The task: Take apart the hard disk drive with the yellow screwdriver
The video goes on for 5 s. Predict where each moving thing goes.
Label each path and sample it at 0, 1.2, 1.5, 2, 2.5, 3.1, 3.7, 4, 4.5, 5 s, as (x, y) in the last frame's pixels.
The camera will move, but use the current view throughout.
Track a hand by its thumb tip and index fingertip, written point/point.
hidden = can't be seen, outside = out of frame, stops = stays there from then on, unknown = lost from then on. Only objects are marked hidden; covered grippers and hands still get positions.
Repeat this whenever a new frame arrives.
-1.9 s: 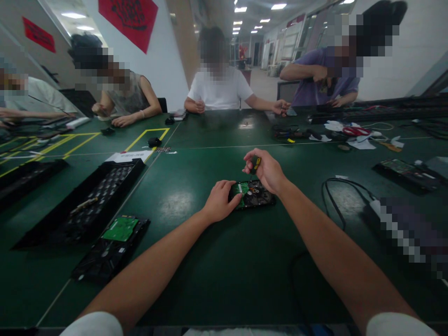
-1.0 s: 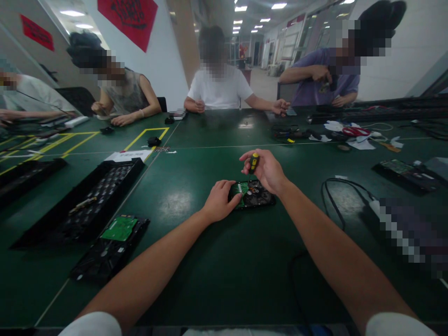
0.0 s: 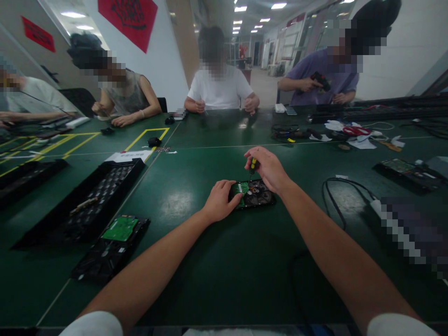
yellow and black screwdriver: (253, 165) (251, 169) (252, 168) (249, 165) (243, 171) (247, 170) (244, 162) (240, 161) (244, 167) (245, 168)
left hand: (240, 194)/(238, 183) (240, 194)/(237, 181) (243, 197)/(240, 181) (247, 210)/(243, 184) (253, 217)/(243, 193) (255, 203)/(249, 191) (251, 164)/(250, 160) (252, 161)/(253, 157) (253, 156)/(255, 156) (253, 155)/(254, 155)
right hand: (250, 151)/(247, 155) (246, 153)/(247, 160) (247, 153)/(247, 158) (247, 154)/(244, 156) (240, 158)/(241, 161) (242, 158)/(244, 161) (244, 164)/(251, 157) (262, 182)/(267, 178) (263, 190)/(266, 187) (264, 190)/(266, 187)

